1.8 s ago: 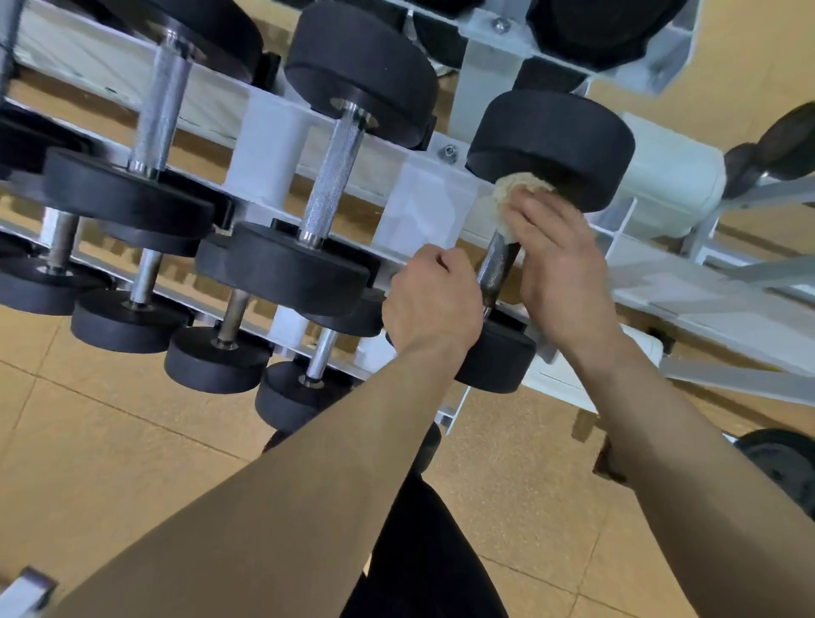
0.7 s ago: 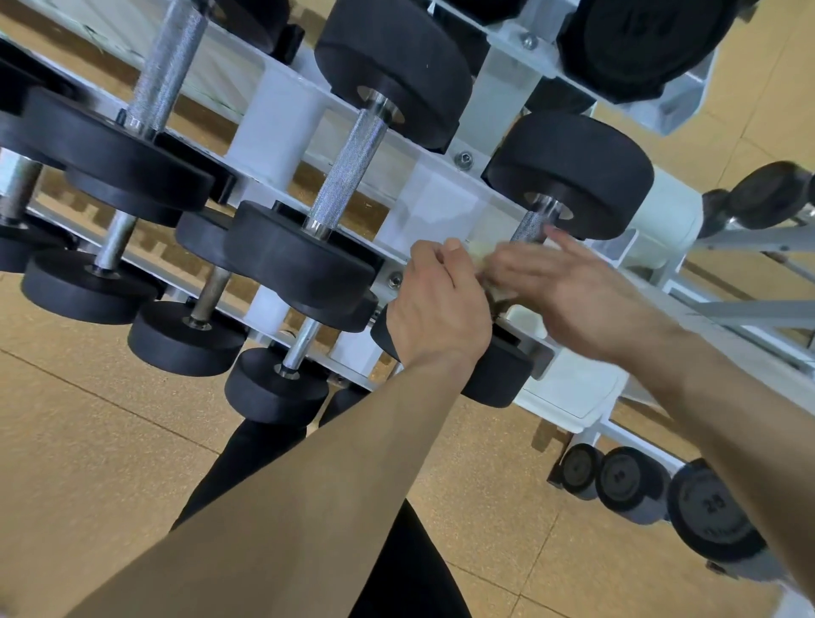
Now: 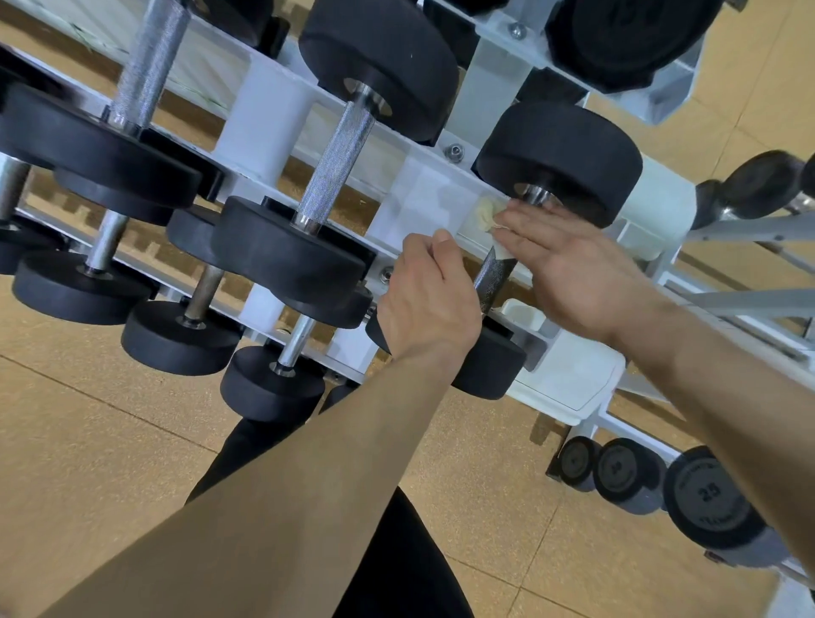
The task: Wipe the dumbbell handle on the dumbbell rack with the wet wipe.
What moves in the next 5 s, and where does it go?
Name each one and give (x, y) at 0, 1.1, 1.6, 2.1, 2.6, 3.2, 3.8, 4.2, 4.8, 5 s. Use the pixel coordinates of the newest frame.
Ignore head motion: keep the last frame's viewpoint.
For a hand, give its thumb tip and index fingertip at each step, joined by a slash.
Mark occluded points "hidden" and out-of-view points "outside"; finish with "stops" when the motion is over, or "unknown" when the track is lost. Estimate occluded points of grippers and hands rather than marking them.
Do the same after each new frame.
crumpled yellowish wet wipe: (486, 217) hidden (461, 221) (508, 218) (501, 223) (483, 252) (475, 257) (474, 287) (474, 272) (464, 294)
left hand: (433, 228)/(443, 255) (433, 230)/(446, 259) (454, 223)/(462, 232) (503, 207)/(507, 219) (494, 218)/(510, 220) (485, 237)/(500, 240) (483, 243)/(502, 240) (471, 266)/(477, 261) (460, 264)/(476, 282) (454, 284)/(469, 285)
right hand: (541, 258)/(506, 236) (512, 326)/(460, 297) (513, 284)/(512, 264) (528, 299)/(523, 281) (547, 314)/(523, 310) (546, 323)/(520, 318) (546, 319)/(518, 316) (543, 316)/(515, 312) stops

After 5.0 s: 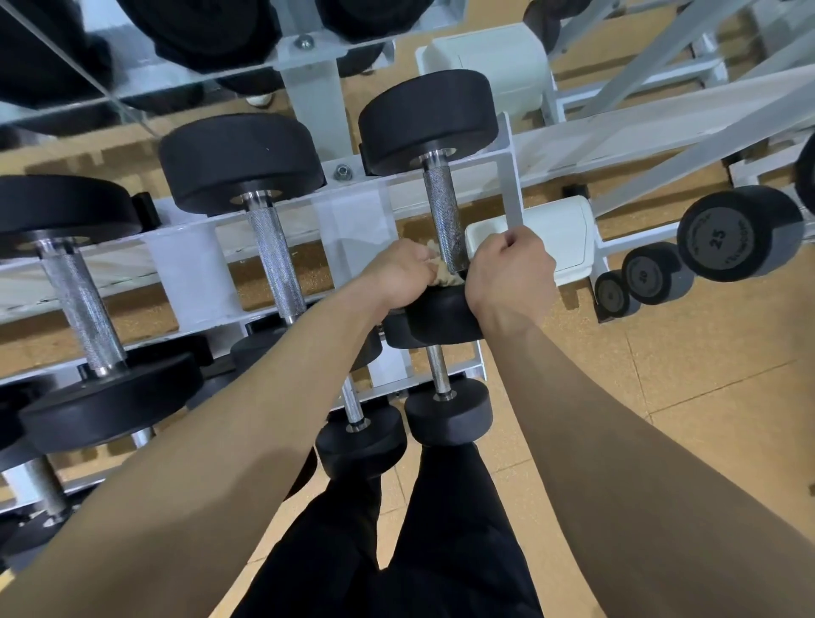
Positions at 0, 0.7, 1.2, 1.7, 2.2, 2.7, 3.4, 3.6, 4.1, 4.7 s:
crumpled yellowish wet wipe: (441, 268) (453, 220) (455, 193) (436, 257) (492, 226) (452, 171) (456, 170) (461, 196) (456, 199) (460, 247)
left hand: (428, 268)/(438, 257) (424, 219)/(453, 223) (403, 184)/(447, 191) (437, 274)/(447, 275) (500, 241)/(502, 225) (435, 239)/(442, 253) stops
right hand: (507, 245)/(489, 257) (506, 236)/(488, 245) (509, 241)/(490, 255) (509, 229)/(493, 248) (510, 234)/(487, 217) (466, 178)/(464, 204) (465, 174)/(480, 195) (472, 202)/(484, 228) (468, 190)/(467, 217) (476, 259)/(480, 274)

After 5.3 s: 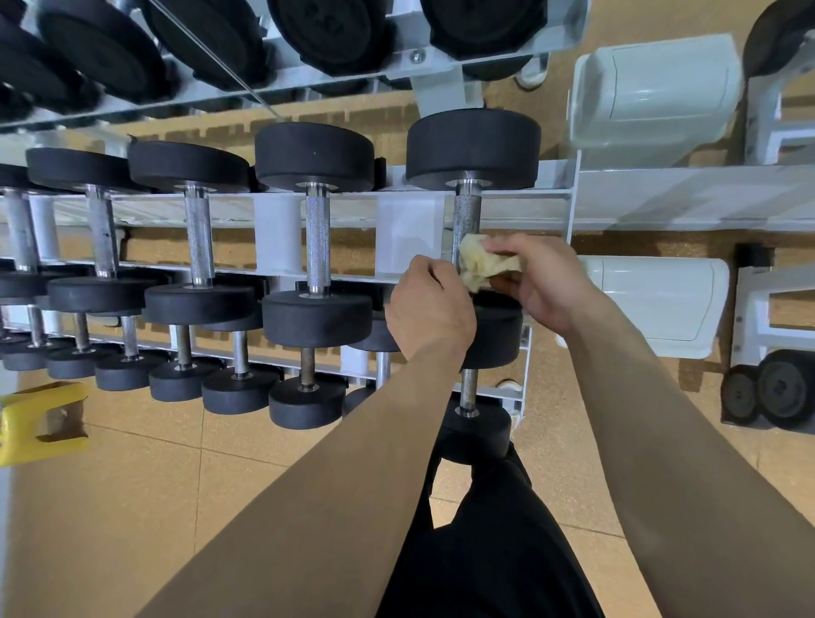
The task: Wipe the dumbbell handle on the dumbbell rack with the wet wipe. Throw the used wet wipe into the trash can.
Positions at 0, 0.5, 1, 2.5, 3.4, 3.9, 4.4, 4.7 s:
crumpled yellowish wet wipe: (481, 261) (474, 268) (469, 219) (466, 254) (475, 252) (553, 446) (657, 490) (802, 451)
left hand: (429, 262)/(444, 279) (431, 262)/(445, 277) (432, 265)/(447, 277) (428, 264)/(443, 278) (436, 259)/(443, 276) (538, 470)/(563, 433) (654, 503)/(660, 490) (788, 475)/outside
right hand: (486, 249)/(479, 246) (471, 274)/(478, 280) (474, 202)/(483, 209) (461, 280)/(475, 283) (470, 257)/(490, 273) (542, 469)/(558, 449) (698, 542)/(688, 484) outside/(807, 458)

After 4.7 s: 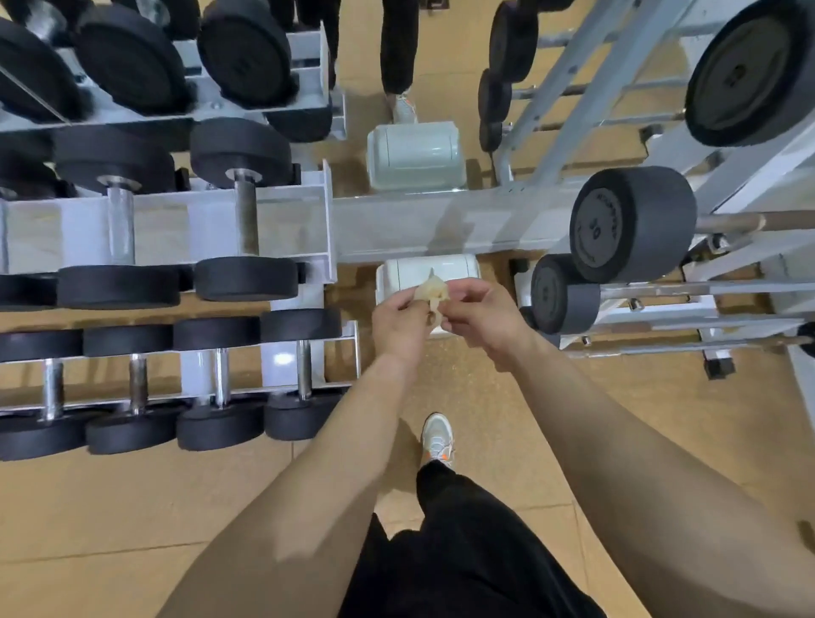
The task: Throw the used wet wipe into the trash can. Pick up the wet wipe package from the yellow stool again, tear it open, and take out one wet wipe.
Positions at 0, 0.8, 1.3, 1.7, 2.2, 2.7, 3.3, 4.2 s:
crumpled yellowish wet wipe: (432, 293) (451, 310) (428, 294) hidden hidden hidden hidden hidden
white trash can swing lid: (429, 271) (433, 283) (434, 271) (426, 295) (426, 295) (426, 295) hidden hidden
left hand: (426, 308)/(437, 293) (421, 310)/(425, 304) (415, 301)/(421, 293) (391, 323)/(395, 324) (317, 341)/(311, 328) (14, 611)/(5, 597) outside outside
right hand: (440, 313)/(438, 299) (456, 315)/(459, 313) (452, 310)/(453, 297) (436, 335)/(437, 321) (385, 302)/(380, 278) (47, 522)/(41, 457) outside outside

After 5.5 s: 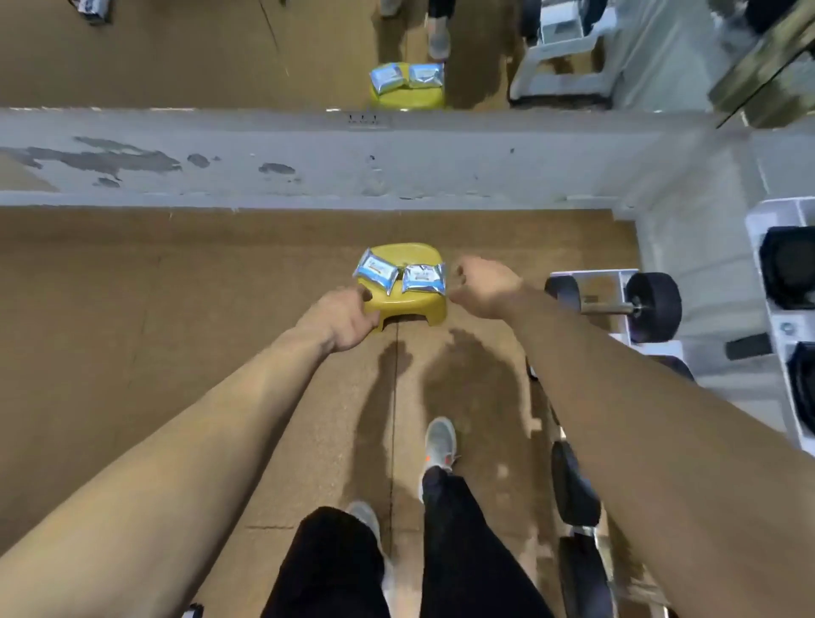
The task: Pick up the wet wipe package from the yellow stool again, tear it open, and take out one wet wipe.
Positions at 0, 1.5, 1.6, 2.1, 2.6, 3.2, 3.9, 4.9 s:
clean white wet wipe: hidden hidden hidden hidden hidden hidden (418, 272) (440, 264)
left hand: (377, 315)/(365, 299) (416, 277)/(419, 265) (421, 278)/(418, 268) (417, 274)/(417, 272) (426, 278)/(416, 272) (412, 267)/(407, 273) (419, 271)/(415, 269) (424, 283)/(418, 265)
right hand: (455, 291)/(454, 278) (432, 270)/(430, 272) (427, 270)/(423, 272) (423, 266)/(419, 268) (435, 277)/(432, 264) (425, 270)/(428, 273) (427, 272)/(425, 271) (447, 262)/(445, 264)

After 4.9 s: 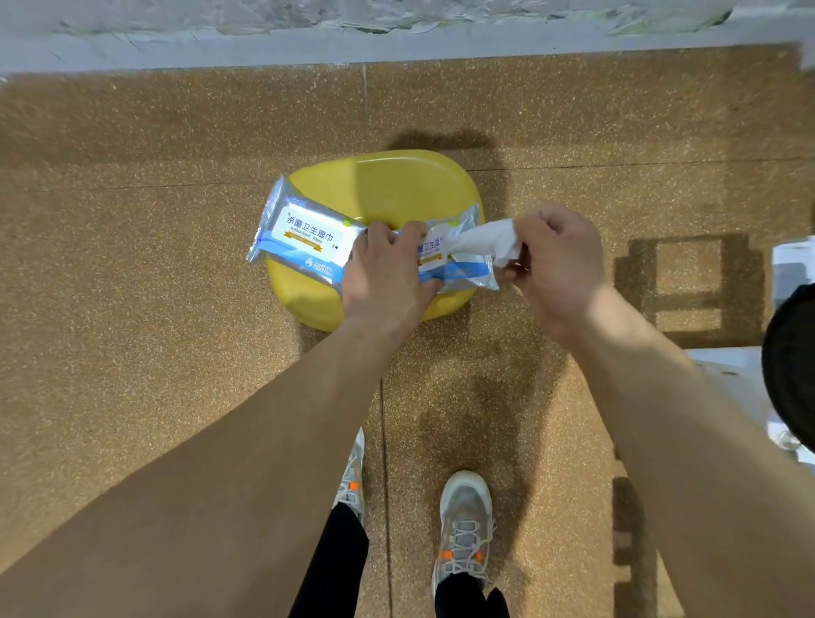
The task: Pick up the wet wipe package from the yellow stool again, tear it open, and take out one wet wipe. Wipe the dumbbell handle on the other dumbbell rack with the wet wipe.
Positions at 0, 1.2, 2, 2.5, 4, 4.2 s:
silver and blue wet wipe package: (441, 252) (462, 249) hidden hidden hidden hidden
clean white wet wipe: (494, 241) (595, 381) outside outside outside outside
left hand: (439, 275)/(419, 226) (493, 292)/(477, 236) outside outside outside outside
right hand: (513, 229)/(515, 242) (628, 370)/(630, 362) unknown

